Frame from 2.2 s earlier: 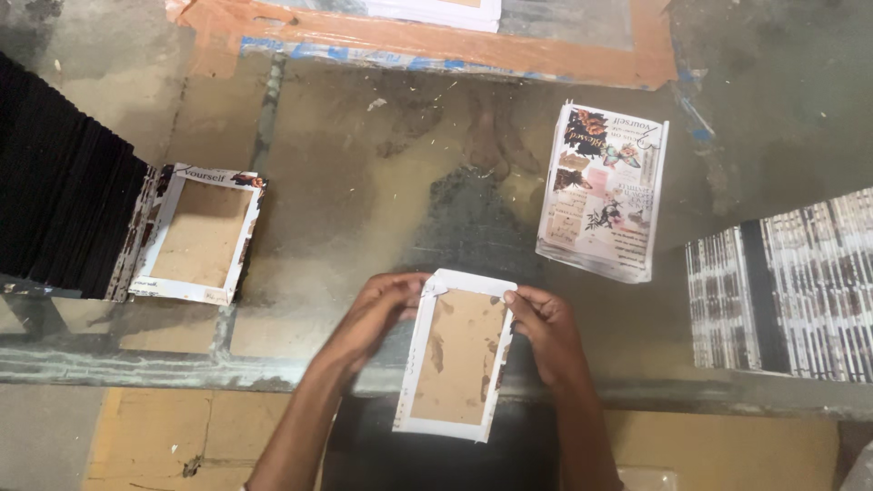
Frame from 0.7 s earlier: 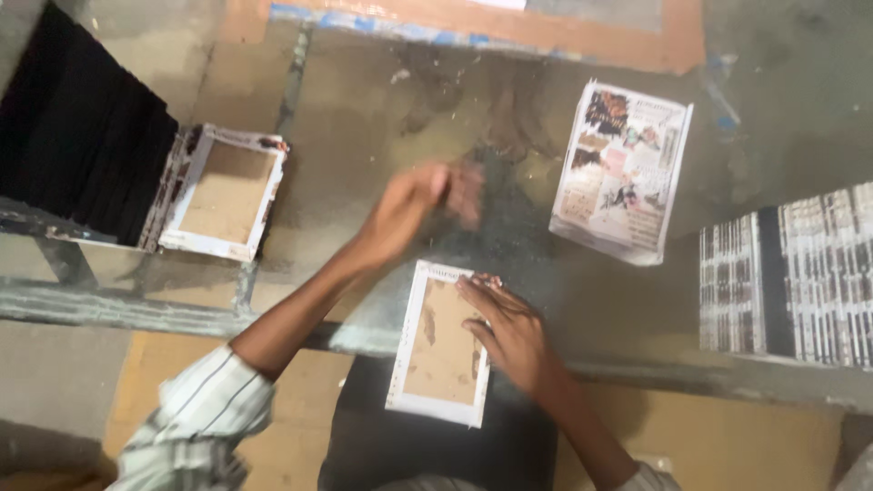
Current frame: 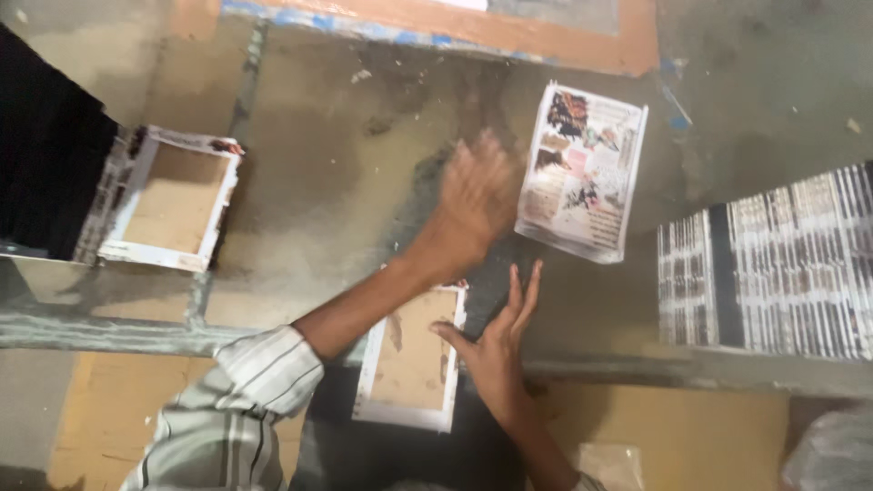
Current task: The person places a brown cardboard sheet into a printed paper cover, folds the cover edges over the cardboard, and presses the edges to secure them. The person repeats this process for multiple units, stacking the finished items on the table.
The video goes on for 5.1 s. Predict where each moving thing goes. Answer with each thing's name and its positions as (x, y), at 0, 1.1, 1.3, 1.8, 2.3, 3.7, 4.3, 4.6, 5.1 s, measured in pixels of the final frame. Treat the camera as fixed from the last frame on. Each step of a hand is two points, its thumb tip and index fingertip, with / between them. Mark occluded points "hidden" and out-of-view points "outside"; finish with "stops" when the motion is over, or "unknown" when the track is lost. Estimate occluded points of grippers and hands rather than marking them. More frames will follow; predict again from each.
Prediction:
cardboard sheet in printed paper cover: (412, 355) (483, 213) (498, 295) (460, 316) (446, 317) (428, 326) (433, 330) (432, 338) (424, 344)
left hand: (497, 234)/(525, 218) (422, 294)/(430, 288) (438, 320)/(423, 338) (428, 249)/(447, 255) (427, 251)/(435, 257) (459, 176)/(460, 157) (521, 219)/(539, 195) (503, 232)/(504, 205) (437, 317)/(439, 295)
right hand: (434, 326)/(519, 266) (540, 304)/(589, 274) (515, 299)/(524, 271) (527, 271)/(504, 271) (497, 277)/(491, 275) (438, 321)/(443, 279) (444, 320)/(537, 261) (438, 346)/(529, 266) (440, 363)/(522, 281)

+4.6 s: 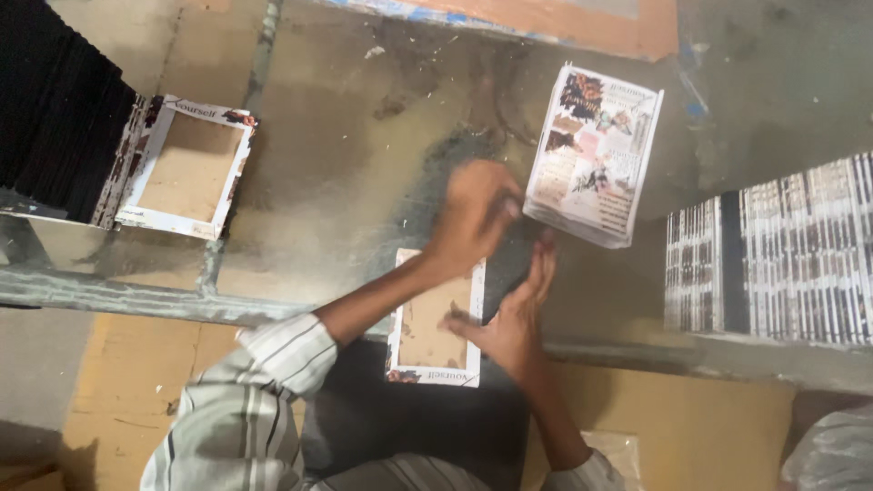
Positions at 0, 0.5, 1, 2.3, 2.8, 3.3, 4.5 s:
cardboard sheet in printed paper cover: (436, 318) (432, 319) (195, 161) (175, 159) stops
left hand: (511, 212)/(513, 185) (443, 292)/(446, 271) (221, 235)/(205, 197) (309, 262)/(307, 261) stops
right hand: (442, 324)/(536, 246) (445, 341)/(528, 259) (523, 307)/(579, 256) (533, 199)/(541, 184) (533, 197)/(542, 185) (528, 186)/(535, 183) (527, 181)/(533, 177)

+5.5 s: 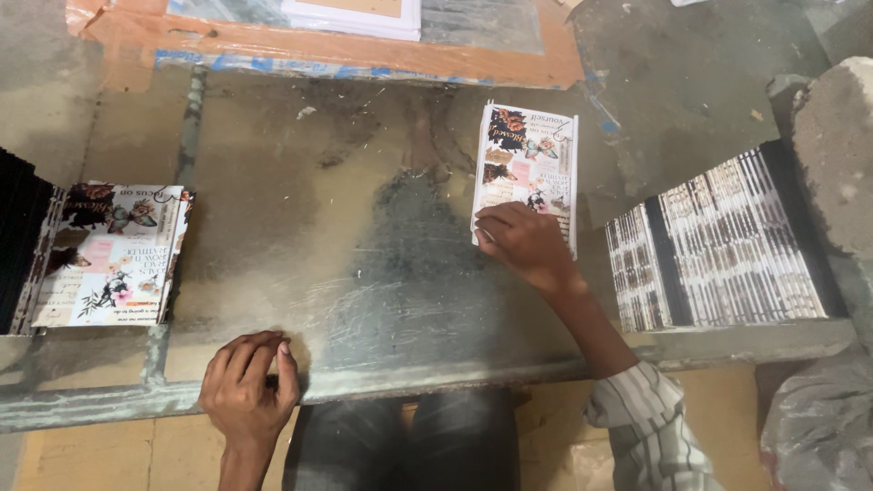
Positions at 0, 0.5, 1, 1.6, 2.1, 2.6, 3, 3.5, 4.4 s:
cardboard sheet in printed paper cover: (527, 179) (527, 179) (527, 179) (549, 142) (507, 283) (419, 431) (390, 329) (389, 327) (387, 319)
left hand: (278, 340)/(279, 342) (278, 341)/(281, 341) (278, 342)/(280, 343) (275, 344)/(278, 343) (342, 348)/(328, 288) (402, 433)/(449, 393) (354, 316)/(367, 296) (350, 316)/(368, 278) (353, 313)/(369, 293)
right hand: (481, 233)/(483, 225) (486, 229)/(486, 221) (489, 222)/(490, 214) (578, 182)/(565, 180) (634, 246)/(610, 242) (507, 397)/(486, 350) (441, 298)/(442, 278) (447, 298)/(429, 278) (423, 324)/(465, 258)

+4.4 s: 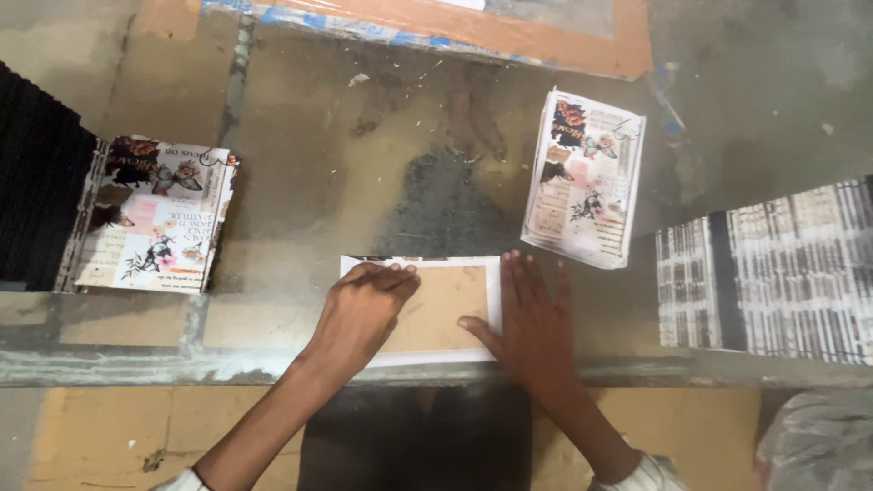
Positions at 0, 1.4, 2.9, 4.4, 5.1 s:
cardboard sheet in printed paper cover: (424, 310) (419, 306) (471, 355) (491, 347) (490, 344)
left hand: (392, 302)/(410, 284) (404, 314)/(436, 266) (425, 308)/(444, 311) (434, 348)/(447, 365) (431, 349)/(447, 363)
right hand: (461, 320)/(512, 257) (443, 323)/(453, 265) (486, 364)/(484, 348) (505, 362)/(506, 343) (505, 360)/(506, 342)

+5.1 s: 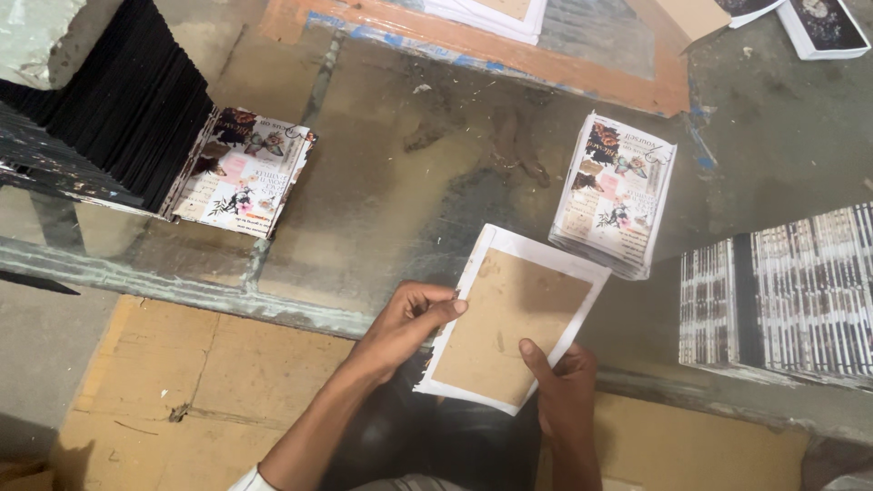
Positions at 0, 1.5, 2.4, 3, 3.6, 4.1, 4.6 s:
cardboard sheet in printed paper cover: (513, 319) (472, 301) (472, 280) (470, 284) (463, 285) (470, 285) (480, 287)
left hand: (463, 302)/(474, 320) (437, 281)/(469, 263) (457, 278)/(468, 251) (456, 281)/(469, 261) (492, 292)/(472, 257) (432, 301)/(389, 246) (440, 284)/(417, 235)
right hand: (526, 347)/(528, 332) (509, 292)/(515, 267) (507, 283)/(497, 261) (515, 294)/(543, 260) (496, 307)/(531, 261) (500, 302)/(534, 267) (478, 333)/(486, 297)

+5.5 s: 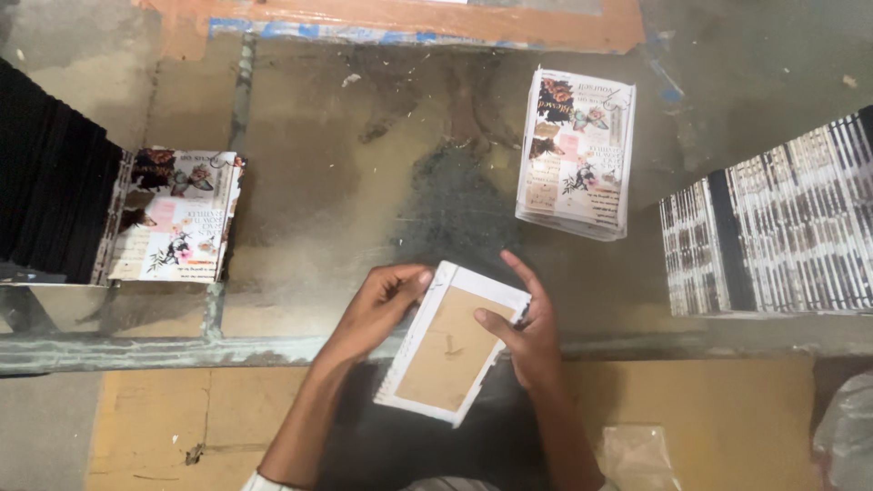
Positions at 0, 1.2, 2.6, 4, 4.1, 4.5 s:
left hand: (430, 279)/(443, 289) (422, 264)/(436, 277) (432, 315)/(441, 263) (487, 244)/(497, 220) (488, 270)/(501, 246) (500, 216)/(521, 188)
right hand: (479, 313)/(505, 255) (495, 282)/(491, 278) (481, 295)/(479, 285) (464, 333)/(483, 291) (464, 332)/(500, 275) (459, 327)/(539, 251)

